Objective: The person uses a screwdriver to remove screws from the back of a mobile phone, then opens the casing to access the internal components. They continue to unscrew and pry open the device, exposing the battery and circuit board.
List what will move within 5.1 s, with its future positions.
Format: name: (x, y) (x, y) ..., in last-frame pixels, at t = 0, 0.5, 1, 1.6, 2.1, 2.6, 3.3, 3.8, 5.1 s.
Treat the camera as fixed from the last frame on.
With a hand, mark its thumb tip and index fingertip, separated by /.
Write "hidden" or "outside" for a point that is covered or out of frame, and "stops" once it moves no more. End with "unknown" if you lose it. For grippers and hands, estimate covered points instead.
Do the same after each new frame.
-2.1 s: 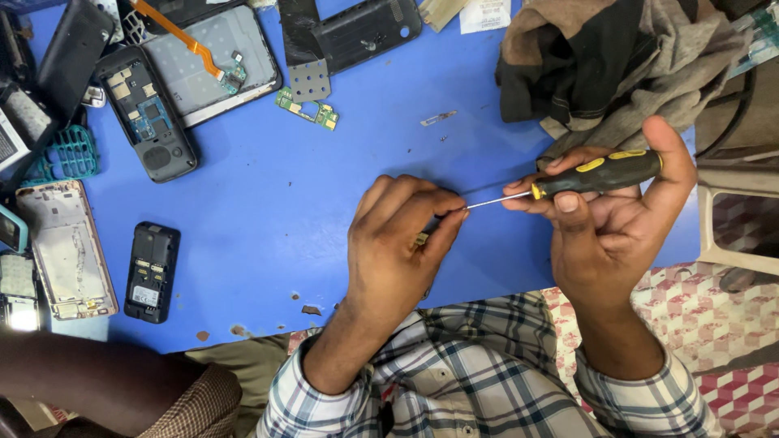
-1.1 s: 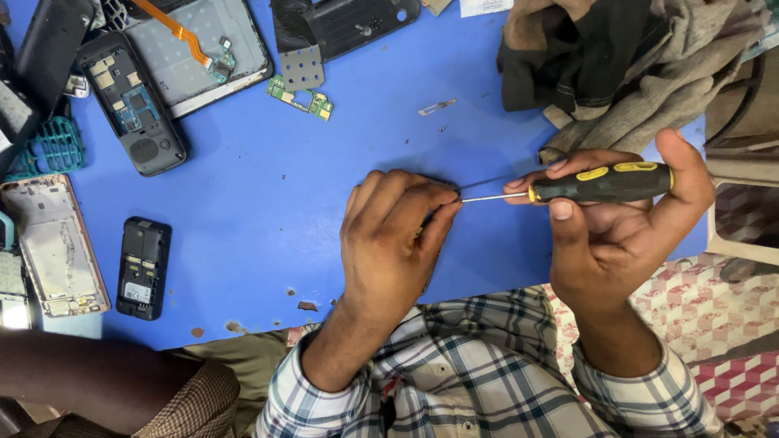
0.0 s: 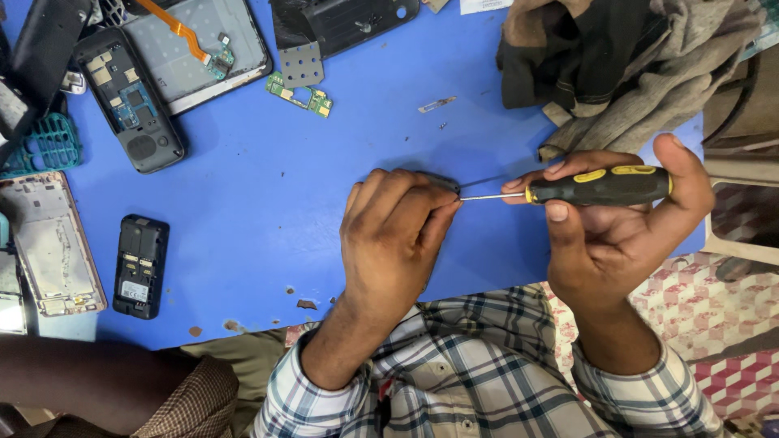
black and yellow screwdriver: (587, 187) (588, 201) (615, 194) (605, 264) (602, 265) (600, 266) (600, 266) (593, 256) (588, 251)
left hand: (459, 201)/(448, 197) (461, 206)/(448, 201) (461, 225)/(449, 213) (456, 228)/(448, 211) (461, 227)/(452, 208) (461, 224)/(450, 208) (458, 224)/(447, 208) (457, 226)/(447, 210) (459, 220)/(444, 206)
right hand: (548, 199)/(656, 154) (547, 206)/(652, 174) (592, 204)/(672, 177) (604, 258)/(596, 237) (609, 260)/(594, 245) (614, 262)/(585, 254) (606, 255)/(599, 241) (598, 263)/(595, 234) (574, 272)/(561, 225)

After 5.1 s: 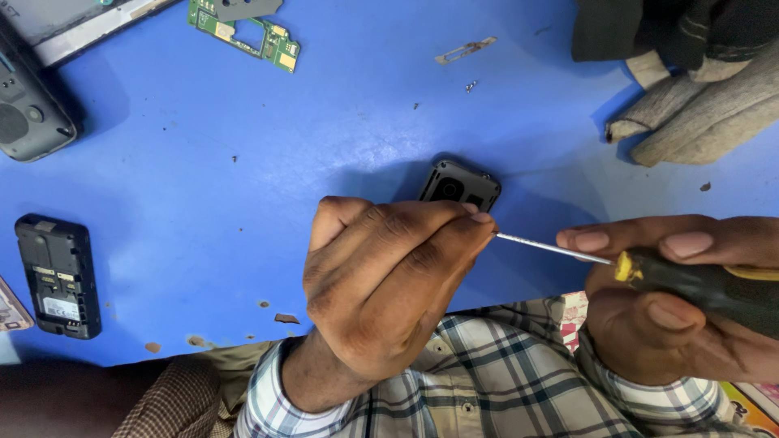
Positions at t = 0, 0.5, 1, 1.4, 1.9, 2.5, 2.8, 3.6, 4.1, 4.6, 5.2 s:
black and yellow screwdriver: (673, 276) (672, 269) (672, 265) (675, 269) (717, 221) (712, 188) (718, 180) (714, 183) (712, 183) (754, 218) (671, 302)
left hand: (497, 237)/(478, 222) (494, 233)/(475, 221) (493, 231)/(476, 223) (495, 229)/(477, 220) (494, 225)/(482, 210) (443, 219)/(447, 212) (451, 234)/(424, 243) (445, 264)/(412, 269) (414, 248)/(414, 242) (427, 255)/(420, 253) (447, 258)/(446, 224)
right hand: (646, 303)/(634, 229) (679, 294)/(672, 229) (682, 289)/(659, 226) (644, 286)/(650, 221) (736, 253)/(701, 204) (679, 207)/outside (688, 198)/outside (707, 200)/outside (706, 196)/outside (733, 244)/outside (618, 302)/outside

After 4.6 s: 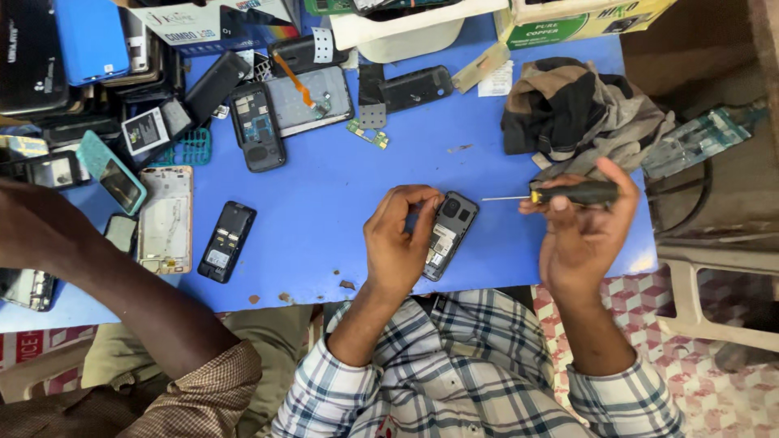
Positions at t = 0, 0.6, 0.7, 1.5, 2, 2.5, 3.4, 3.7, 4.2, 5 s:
black and yellow screwdriver: (565, 195) (532, 215) (538, 211) (535, 208) (532, 200) (522, 221) (502, 268) (566, 175) (572, 159) (570, 161)
left hand: (433, 200)/(430, 194) (441, 200)/(440, 178) (440, 200)/(441, 179) (441, 198)/(443, 179) (437, 194)/(438, 179) (452, 210)/(448, 200) (488, 215)/(494, 210) (470, 199)/(474, 188) (484, 166)/(485, 158) (480, 159)/(476, 158)
right hand: (557, 201)/(599, 168) (515, 224)/(573, 198) (520, 219)/(581, 193) (519, 213)/(578, 186) (519, 209)/(578, 184) (62, 219)/(70, 204) (278, 232)/(294, 200) (554, 177)/(602, 146) (554, 165)/(604, 134) (553, 167)/(604, 139)

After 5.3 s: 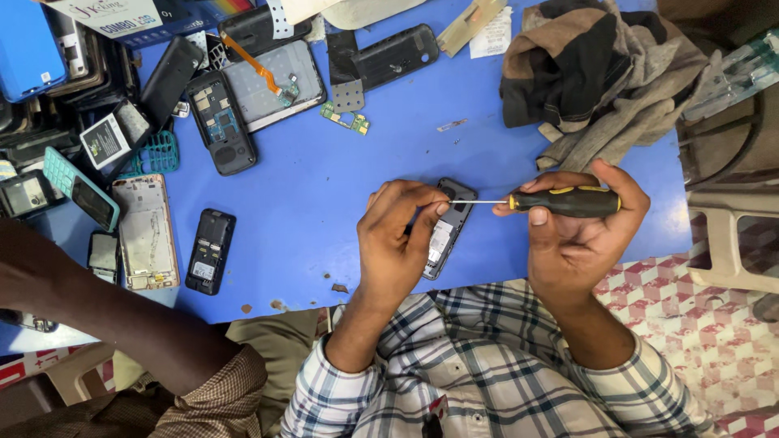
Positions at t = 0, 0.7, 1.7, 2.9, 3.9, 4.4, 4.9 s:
black and yellow screwdriver: (553, 202) (547, 204) (583, 186) (580, 186) (587, 187) (581, 183) (577, 182)
dark grey phone with camera and white label, back cover off: (444, 229) (444, 229) (450, 235) (445, 245) (436, 240) (428, 244) (427, 244)
left hand: (443, 203)/(440, 200) (439, 203)/(437, 199) (474, 198)/(474, 187) (473, 198)/(474, 192) (455, 193)/(456, 186) (457, 192)/(461, 189) (463, 195)/(464, 191)
right hand: (533, 209)/(595, 173) (526, 211)/(591, 174) (553, 190)/(659, 152) (544, 199)/(638, 180) (555, 199)/(654, 176) (547, 194)/(638, 165) (545, 193)/(616, 164)

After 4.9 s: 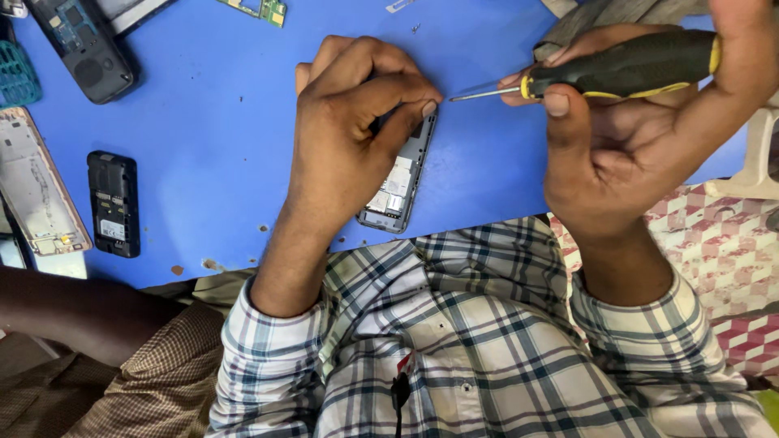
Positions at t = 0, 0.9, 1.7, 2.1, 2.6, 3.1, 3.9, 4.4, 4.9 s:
black and yellow screwdriver: (605, 72) (607, 88) (581, 83) (577, 83) (573, 82) (572, 85) (585, 101) stops
left hand: (433, 104)/(434, 98) (428, 106)/(427, 94) (430, 115)/(425, 101) (429, 112)/(425, 101) (423, 110)/(420, 102) (415, 100)/(398, 87) (432, 211)/(373, 108) stops
right hand: (552, 93)/(679, 34) (546, 110)/(656, 36) (534, 109)/(659, 35) (533, 108)/(647, 30) (526, 106)/(632, 21) (516, 110)/(523, 100) (532, 124)/(540, 90) (531, 125)/(548, 87) (540, 113)/(652, 52)

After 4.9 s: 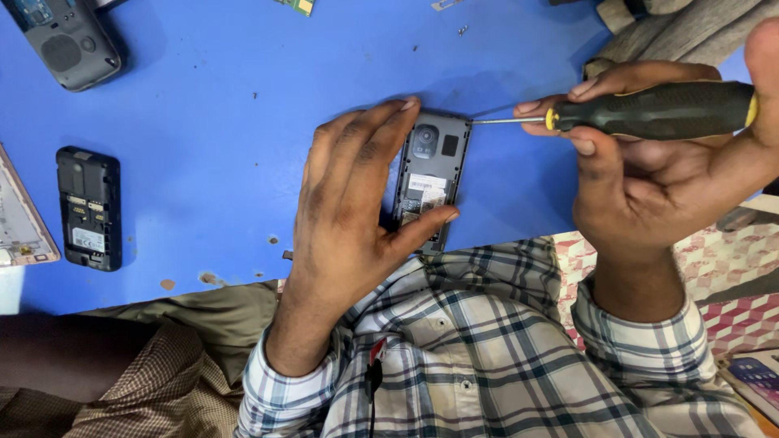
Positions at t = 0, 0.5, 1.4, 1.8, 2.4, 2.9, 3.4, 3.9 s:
black and yellow screwdriver: (633, 112) (640, 108) (653, 111) (647, 110) (645, 115) (642, 120) (641, 118) (636, 119)
left hand: (459, 215)/(412, 106) (465, 151)/(448, 104) (477, 126)/(465, 111) (477, 128)/(462, 115) (479, 127)/(461, 115) (480, 130)/(465, 114) (477, 137)/(469, 91) (464, 191)/(412, 97)
right hand: (578, 119)/(728, 66) (582, 131)/(758, 74) (593, 120)/outside (589, 125)/outside (582, 122)/outside (574, 130)/(746, 69) (584, 126)/outside (580, 128)/outside

